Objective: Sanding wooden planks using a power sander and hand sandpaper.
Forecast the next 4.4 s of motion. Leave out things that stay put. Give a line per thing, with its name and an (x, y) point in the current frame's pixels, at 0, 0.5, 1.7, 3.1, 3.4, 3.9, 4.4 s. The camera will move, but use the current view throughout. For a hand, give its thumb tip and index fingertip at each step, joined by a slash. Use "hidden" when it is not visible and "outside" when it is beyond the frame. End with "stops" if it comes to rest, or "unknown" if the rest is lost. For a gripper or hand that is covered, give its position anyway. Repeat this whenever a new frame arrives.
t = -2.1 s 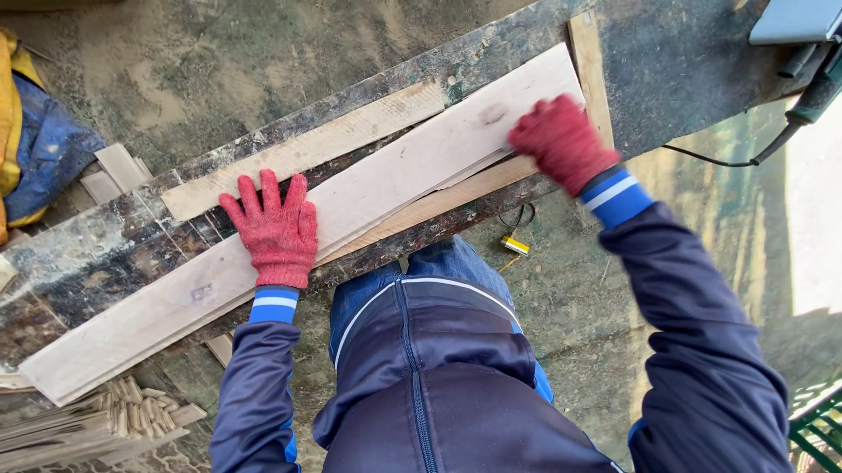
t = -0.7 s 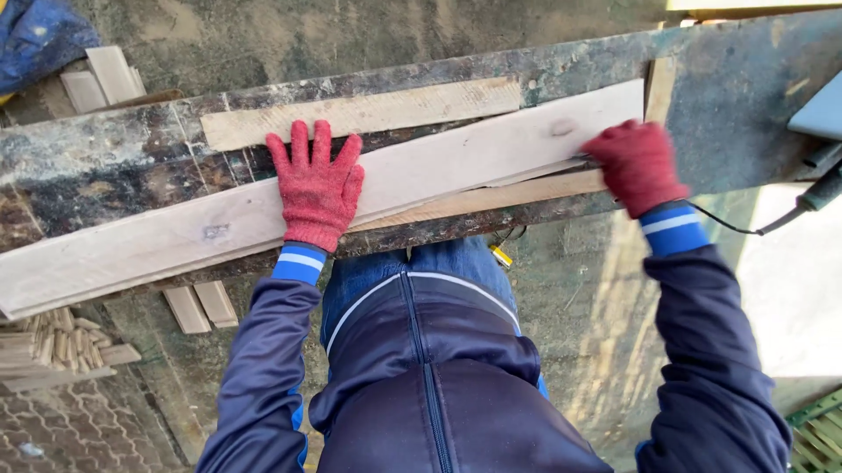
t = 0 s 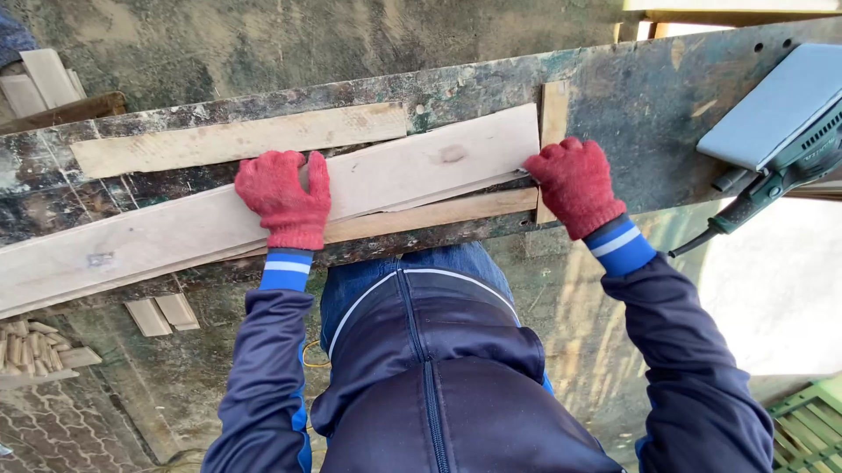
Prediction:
long pale wooden plank with two knots: (230, 223) (269, 238) (305, 228) (284, 216) (281, 221) stops
small gray sandpaper piece: (524, 169) (548, 194) (592, 129) (592, 171) (590, 165) (591, 146) (585, 137)
left hand: (321, 156)/(305, 163) (352, 144)/(335, 180) (406, 167)/(388, 130) stops
right hand: (544, 171)/(537, 174) (552, 189)/(549, 187) (588, 136)/(597, 130) (584, 172)/(589, 161) (585, 164)/(588, 153) (585, 144)/(588, 140) (581, 139)/(582, 136)

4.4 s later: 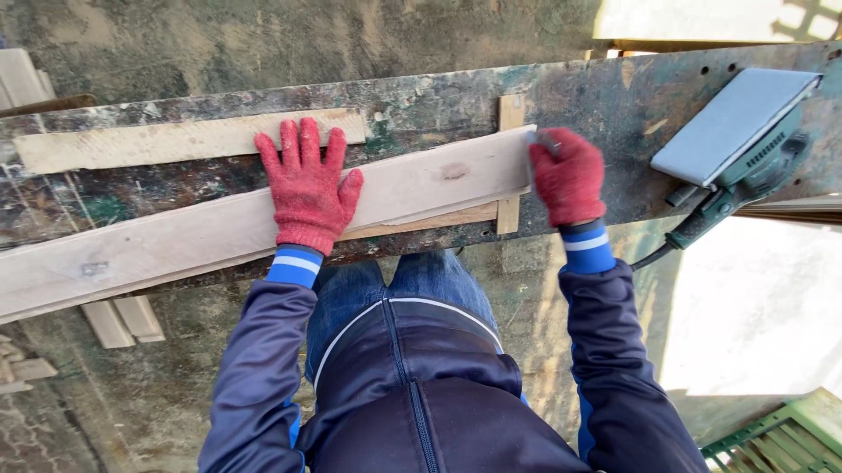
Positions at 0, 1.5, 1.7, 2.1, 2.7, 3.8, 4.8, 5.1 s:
long pale wooden plank with two knots: (224, 230) (243, 235) (226, 246) (271, 227) (254, 237) (255, 229) (256, 223) (252, 221)
small gray sandpaper piece: (542, 143) (429, 218) (479, 200) (460, 191) (400, 193) hidden hidden (522, 162)
left hand: (358, 171)/(338, 130) (360, 175)/(337, 131) (356, 186)/(340, 150) (404, 262)/(389, 226) (415, 277)/(383, 229) (418, 274)/(384, 225) (419, 271)/(376, 221) (410, 261)/(364, 209)
right hand: (538, 145)/(539, 142) (437, 194)/(462, 197) (466, 189)/(480, 182) (458, 191)/(471, 193) (403, 194)/(405, 187) (472, 179)/(477, 183) (470, 193)/(461, 187) (519, 166)/(511, 159)

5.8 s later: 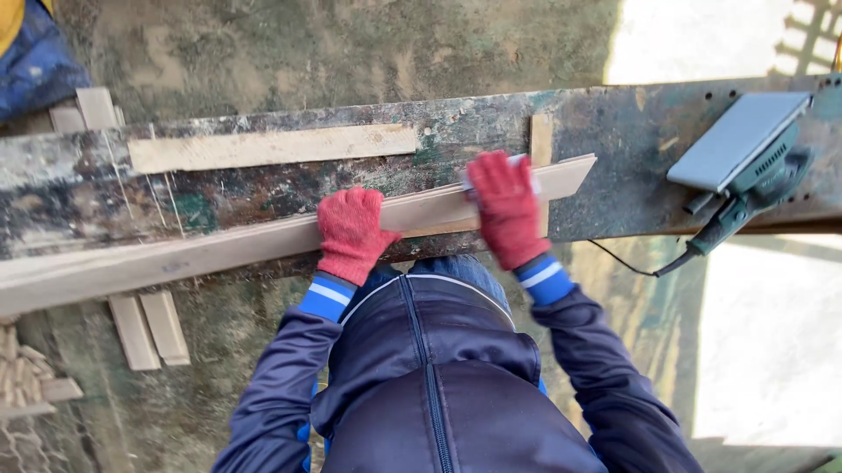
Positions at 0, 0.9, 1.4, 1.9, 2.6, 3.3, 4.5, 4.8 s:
long pale wooden plank with two knots: (283, 238) (304, 239) (310, 216) stops
small gray sandpaper piece: (500, 175) (553, 138) (548, 153) (548, 173) (470, 170) (470, 164) (585, 148) (576, 150)
left hand: (394, 223)/(378, 199) (399, 232)/(378, 188) (426, 233)/(398, 161) (432, 236)/(400, 163) (431, 232)/(397, 162) stops
right hand: (476, 196)/(473, 166) (546, 160)/(531, 138) (553, 156)/(557, 155) (560, 168)/(556, 179) (486, 161)/(483, 171) (487, 155)/(482, 163) (595, 144)/(596, 145) (575, 150)/(579, 150)

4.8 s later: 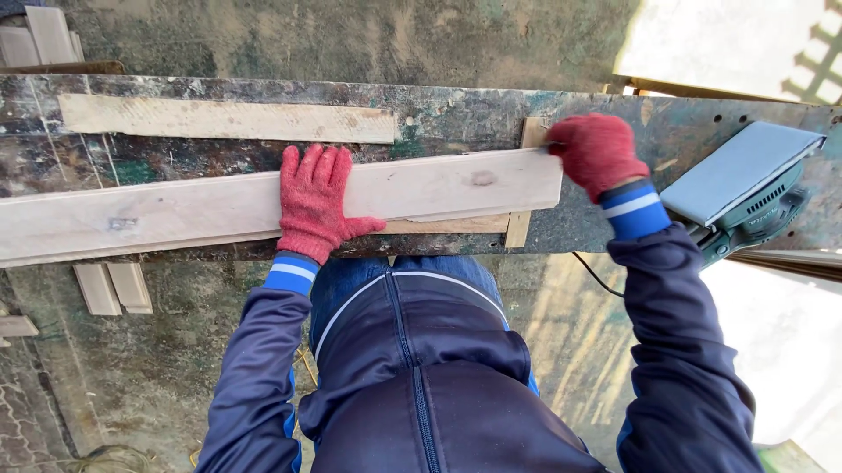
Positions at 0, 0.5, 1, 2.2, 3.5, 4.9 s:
long pale wooden plank with two knots: (250, 206) (243, 200) (243, 198) (199, 205) (106, 177) outside
small gray sandpaper piece: (547, 147) hidden hidden (128, 195) (278, 148) outside
left hand: (387, 224)/(347, 152) (386, 233)/(352, 151) (386, 239)/(359, 155) outside outside outside
right hand: (546, 147)/(551, 147) (546, 153)/(549, 156) (554, 174)/(557, 172) (152, 208)/(112, 183) (225, 151)/(251, 111) outside

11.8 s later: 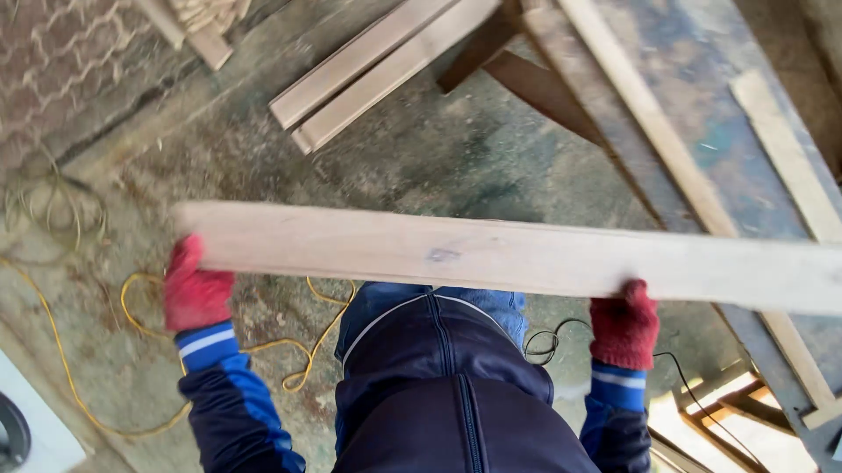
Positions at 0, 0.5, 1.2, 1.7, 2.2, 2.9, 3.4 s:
long pale wooden plank with two knots: (559, 260) (316, 248) (353, 62) (404, 7) outside outside outside
left hand: (189, 242)/(185, 235) (108, 456)/(101, 456) (222, 207)/(218, 203) (273, 96)/(273, 98) (327, 123)/(320, 122) (327, 139)/(328, 141) (306, 68)/(310, 66)
right hand: (618, 284)/(631, 271) (329, 189)/(334, 180) (353, 89)/(343, 99) (383, 50)/(396, 44) (424, 103)/(441, 104) (427, 136)/(440, 139) (452, 261)/(455, 260)

